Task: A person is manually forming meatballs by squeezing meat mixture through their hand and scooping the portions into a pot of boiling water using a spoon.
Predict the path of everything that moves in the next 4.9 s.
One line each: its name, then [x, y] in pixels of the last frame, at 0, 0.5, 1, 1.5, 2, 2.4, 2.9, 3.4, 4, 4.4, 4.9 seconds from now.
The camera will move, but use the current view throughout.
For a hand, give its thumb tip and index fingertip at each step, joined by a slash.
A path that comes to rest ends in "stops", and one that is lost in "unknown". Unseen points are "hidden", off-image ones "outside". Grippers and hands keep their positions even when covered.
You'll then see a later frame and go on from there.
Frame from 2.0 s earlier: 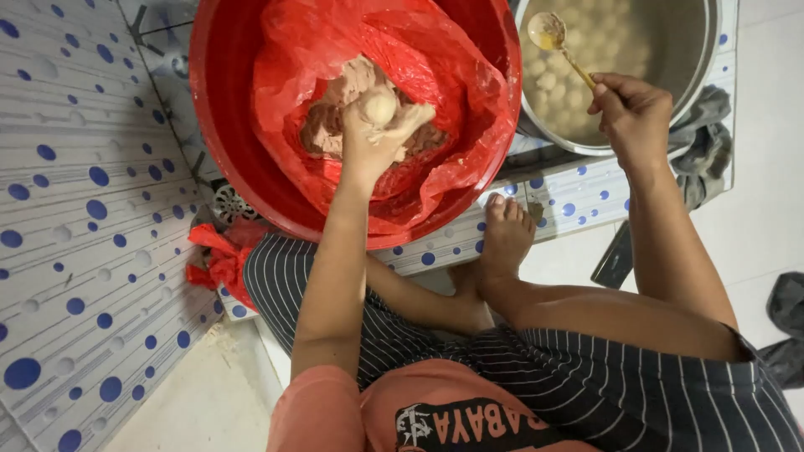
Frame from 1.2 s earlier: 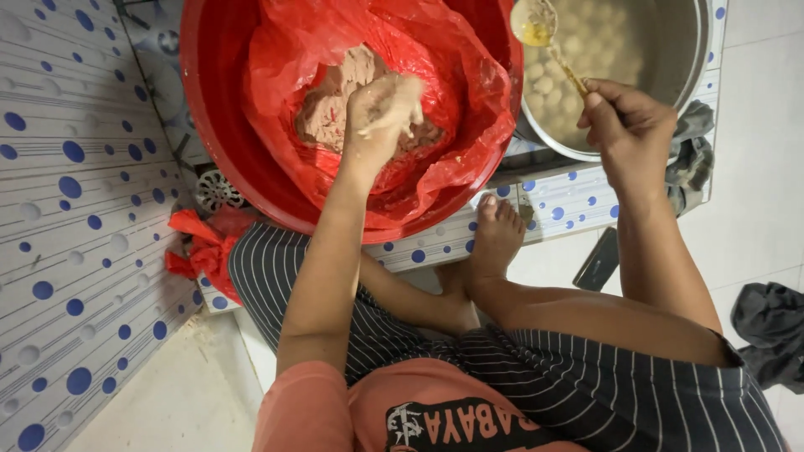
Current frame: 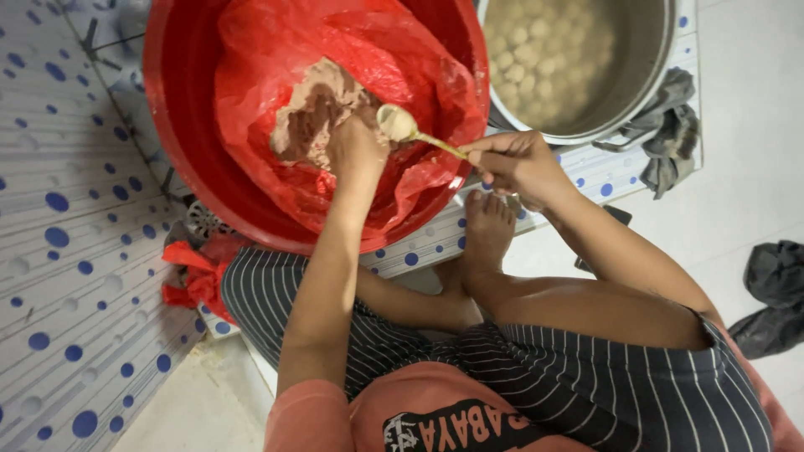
gold metal spoon: [425, 137] [613, 36] [613, 30] [585, 46] [557, 48] [560, 44] [596, 68] [572, 41] stops
pale round meatball: [398, 123] [599, 11] hidden hidden hidden hidden hidden hidden hidden hidden hidden
left hand: [380, 143]/[374, 129] [357, 140]/[365, 136] [349, 97]/[326, 110] [353, 152]/[357, 144] [332, 107]/[364, 120] [350, 121]/[349, 112] [351, 116]/[338, 101] [306, 95]/[312, 101] [385, 124]/[379, 114] [391, 115]/[387, 120] [392, 117]/[378, 113]
right hand: [472, 156]/[463, 151] [624, 68]/[612, 51] [625, 65]/[610, 54] [610, 75]/[595, 61] [586, 73]/[571, 64] [594, 71]/[580, 51] [622, 97]/[621, 94] [610, 74]/[600, 59] [600, 71]/[594, 58] stops

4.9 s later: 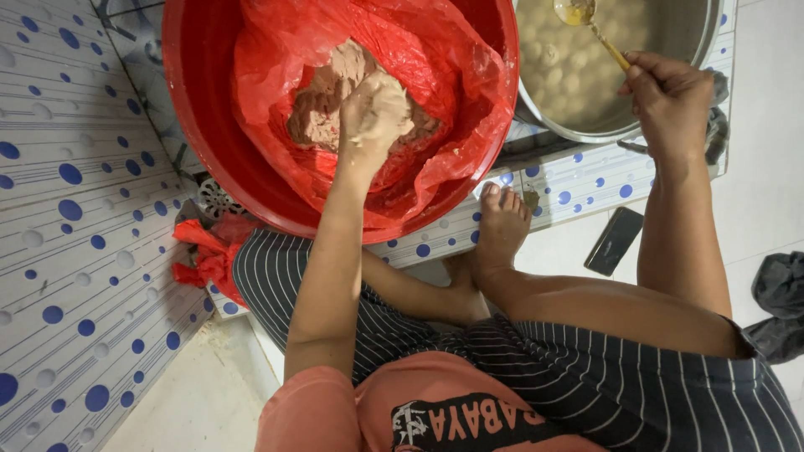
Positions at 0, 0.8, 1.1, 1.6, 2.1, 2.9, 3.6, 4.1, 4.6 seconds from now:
gold metal spoon: [598, 35] [576, 38] [459, 81] [430, 110] [573, 49] [635, 33] [626, 40] [633, 36] [633, 34]
pale round meatball: hidden hidden [394, 93] [397, 98] [551, 18] hidden hidden hidden hidden
left hand: [411, 105]/[397, 100] [425, 99]/[413, 93] [432, 99]/[416, 90] [403, 106]/[402, 106] [375, 134]/[379, 99] [383, 139]/[397, 122] [377, 73]/[372, 76] [405, 94]/[406, 97] [420, 123]/[415, 113]
right hand: [631, 68]/[625, 57] [606, 79]/[599, 64] [518, 124]/[508, 106] [473, 136]/[464, 125] [595, 80]/[587, 78] [637, 48]/[632, 47] [629, 56]/[624, 56] stops

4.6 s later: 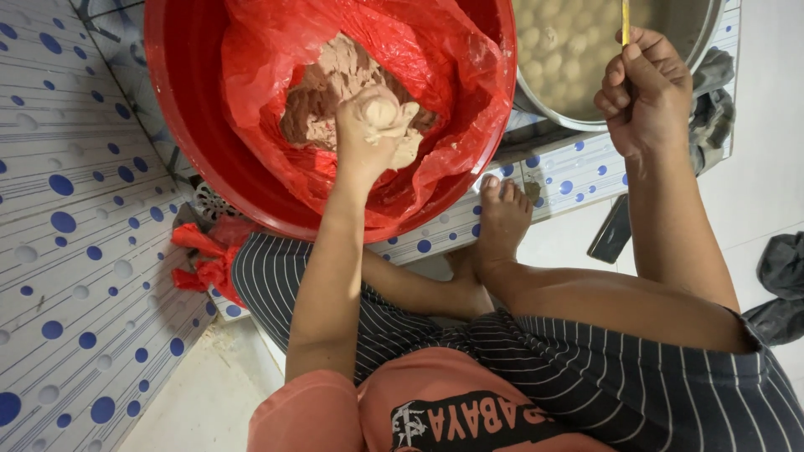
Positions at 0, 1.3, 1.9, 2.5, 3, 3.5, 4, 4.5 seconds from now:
gold metal spoon: [626, 19] [624, 23] [481, 77] [425, 115] [563, 38] [620, 15] hidden hidden
pale round meatball: [379, 112] [367, 103] [383, 101] [393, 102] [536, 4] hidden hidden hidden
left hand: [409, 119]/[403, 110] [402, 111]/[396, 97] [424, 108]/[408, 93] [402, 116]/[398, 113] [363, 126]/[363, 97] [376, 104]/[376, 116] [363, 100]/[362, 110] [379, 96]/[353, 86]
right hand: [627, 44]/[622, 40] [625, 44]/[621, 41] [534, 118]/[525, 103] [469, 141]/[458, 133] [587, 69]/[581, 73] [624, 28]/[621, 25] [709, 16]/[714, 30] [687, 34]/[698, 44]

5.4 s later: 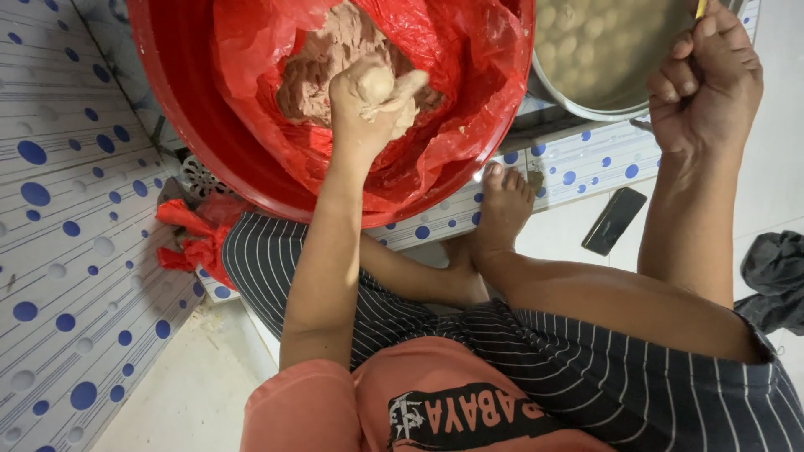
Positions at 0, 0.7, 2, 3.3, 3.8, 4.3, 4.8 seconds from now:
gold metal spoon: [701, 8] [697, 9] [433, 86] [647, 26] [680, 22] [730, 17] [722, 2]
left hand: [409, 80]/[394, 75] [414, 87]/[401, 78] [427, 96]/[413, 77] [358, 113]/[340, 86] [386, 56]/[356, 76] [365, 48]/[365, 44] [383, 75]/[368, 54]
right hand: [703, 21]/[702, 19] [702, 21]/[697, 19] [510, 128]/[490, 111] [652, 44]/[647, 30] [724, 21]/[718, 29] [733, 26]/[728, 19] [724, 18]/[722, 5]

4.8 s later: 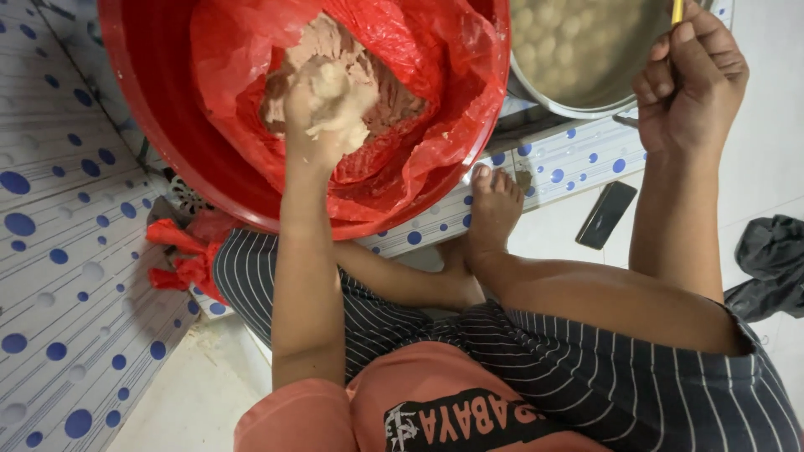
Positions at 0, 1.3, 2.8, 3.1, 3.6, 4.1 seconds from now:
gold metal spoon: [677, 10] [671, 2] [404, 106] [416, 133] [586, 38] [461, 102]
pale round meatball: [329, 82] [340, 97] [355, 101] [379, 119] [560, 16] hidden
left hand: [357, 92]/[341, 72] [372, 89]/[361, 103] [396, 105]/[388, 100] [381, 118]/[382, 112] [378, 98]/[362, 115] [354, 79]/[353, 69]
right hand: [680, 25]/[677, 12] [673, 19]/[668, 2] [483, 146]/[455, 124] [470, 149]/[457, 140] [609, 74]/[603, 58] [510, 124]/[500, 114]

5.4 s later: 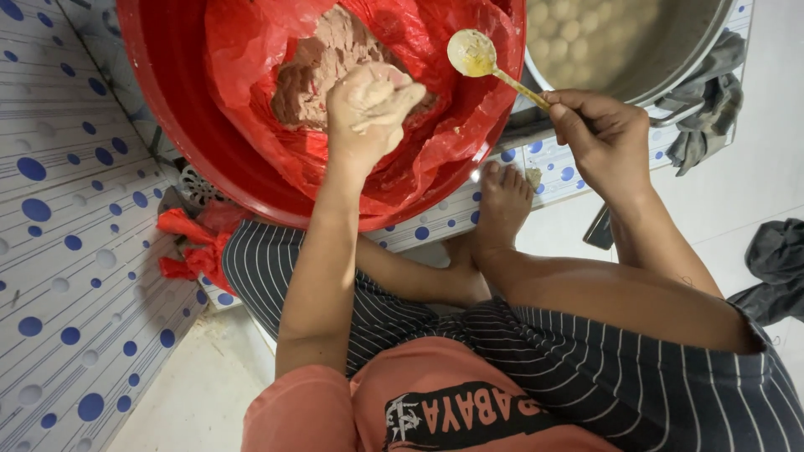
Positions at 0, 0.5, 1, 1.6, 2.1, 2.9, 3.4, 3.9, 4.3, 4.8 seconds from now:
gold metal spoon: [500, 74] [505, 67] [502, 67] [502, 68] [462, 78] [495, 92] [608, 32] [447, 131] [449, 128] [501, 77]
pale round meatball: hidden hidden [370, 97] [368, 97] [386, 98] [464, 67] hidden hidden hidden hidden
left hand: [418, 94]/[408, 85] [379, 74]/[384, 90] [407, 102]/[392, 95] [403, 105]/[389, 85] [425, 108]/[410, 89] [388, 103]/[394, 106] [376, 109]/[375, 108] [395, 86]/[388, 77] [417, 79]/[409, 79] [373, 75]/[381, 79]
right hand: [555, 105]/[544, 97] [558, 100]/[549, 92] [556, 100]/[545, 91] [555, 100]/[545, 92] [529, 119]/[518, 106] [545, 125]/[538, 120] [621, 68]/[616, 58] [492, 145]/[478, 138] [493, 144]/[479, 137] [545, 107]/[532, 102]

